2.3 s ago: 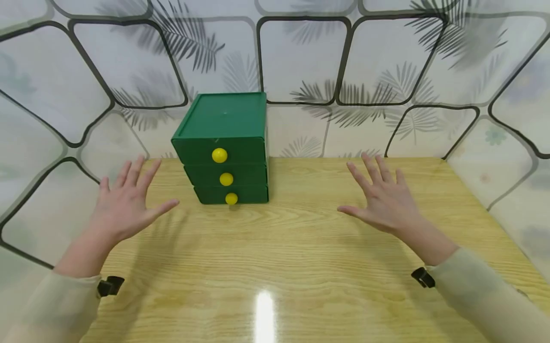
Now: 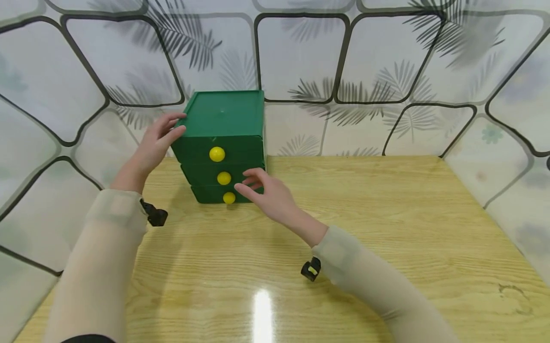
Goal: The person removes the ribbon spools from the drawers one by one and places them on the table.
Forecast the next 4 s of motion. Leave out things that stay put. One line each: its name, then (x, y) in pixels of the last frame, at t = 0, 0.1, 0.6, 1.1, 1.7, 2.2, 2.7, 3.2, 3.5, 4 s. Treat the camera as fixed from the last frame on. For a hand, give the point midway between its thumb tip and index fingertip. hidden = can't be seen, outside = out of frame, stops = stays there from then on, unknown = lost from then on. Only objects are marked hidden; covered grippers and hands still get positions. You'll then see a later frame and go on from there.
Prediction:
green top drawer with yellow knob: (217, 150) (217, 150) (217, 150) (217, 150) (217, 149) (216, 152) (214, 162) (209, 179) (207, 186) (206, 192)
right hand: (240, 180) (237, 179) (221, 168) (212, 162) (211, 161) (212, 164) (208, 178) (199, 197) (196, 206) (196, 211)

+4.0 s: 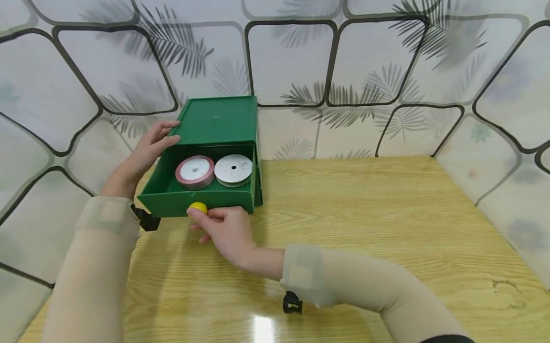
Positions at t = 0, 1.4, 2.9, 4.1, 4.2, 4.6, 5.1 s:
right hand: (190, 216) (259, 215) (223, 147) (187, 158) (186, 159) (182, 162) (185, 170)

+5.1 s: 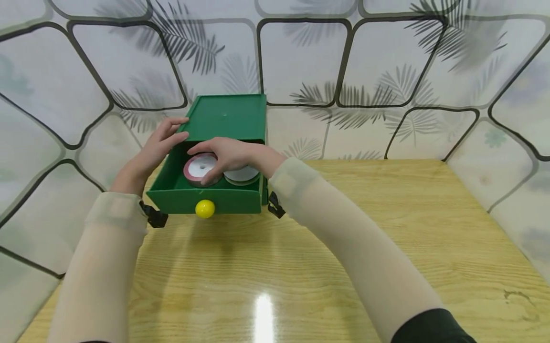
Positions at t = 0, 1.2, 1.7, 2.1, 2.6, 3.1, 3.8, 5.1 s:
pink ribbon spool: (203, 169) (197, 168) (202, 164) (220, 155) (252, 145) (288, 145) (307, 157) (310, 190)
right hand: (194, 167) (196, 170) (200, 167) (217, 158) (249, 148) (284, 148) (305, 159) (309, 191)

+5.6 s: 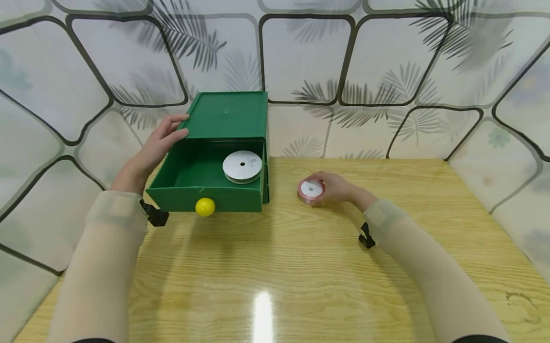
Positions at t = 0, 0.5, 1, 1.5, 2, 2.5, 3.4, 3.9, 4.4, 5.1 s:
right hand: (309, 192) (309, 192) (311, 175) (310, 159) (297, 149) (277, 137) (240, 153) (229, 163) (230, 168) (232, 170)

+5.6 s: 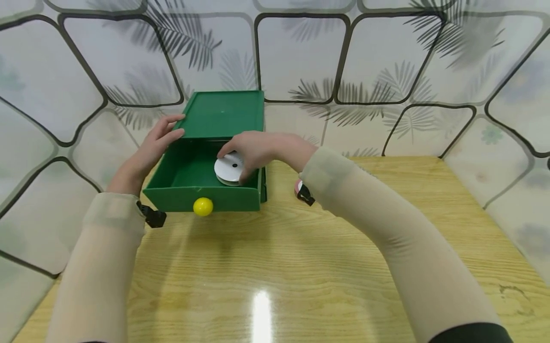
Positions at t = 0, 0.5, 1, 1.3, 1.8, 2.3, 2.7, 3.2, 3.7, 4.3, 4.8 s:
white spool with pale green ribbon: (233, 167) (231, 163) (228, 157) (236, 149) (267, 143) (302, 146) (322, 159) (334, 177) (343, 183) (344, 186) (342, 190)
right hand: (228, 170) (226, 166) (222, 160) (229, 153) (259, 149) (294, 151) (315, 163) (328, 181) (337, 185) (339, 187) (337, 191)

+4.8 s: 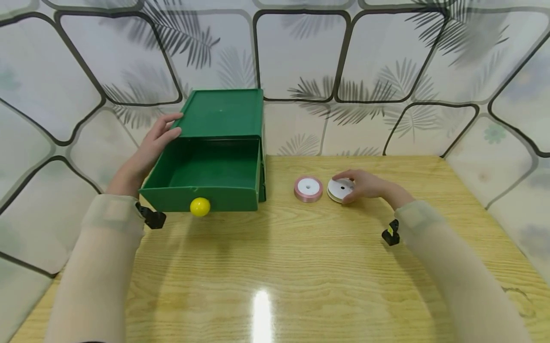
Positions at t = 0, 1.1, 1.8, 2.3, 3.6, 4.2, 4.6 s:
right hand: (337, 190) (335, 181) (297, 208) (265, 224) (204, 220) (194, 215) (196, 209)

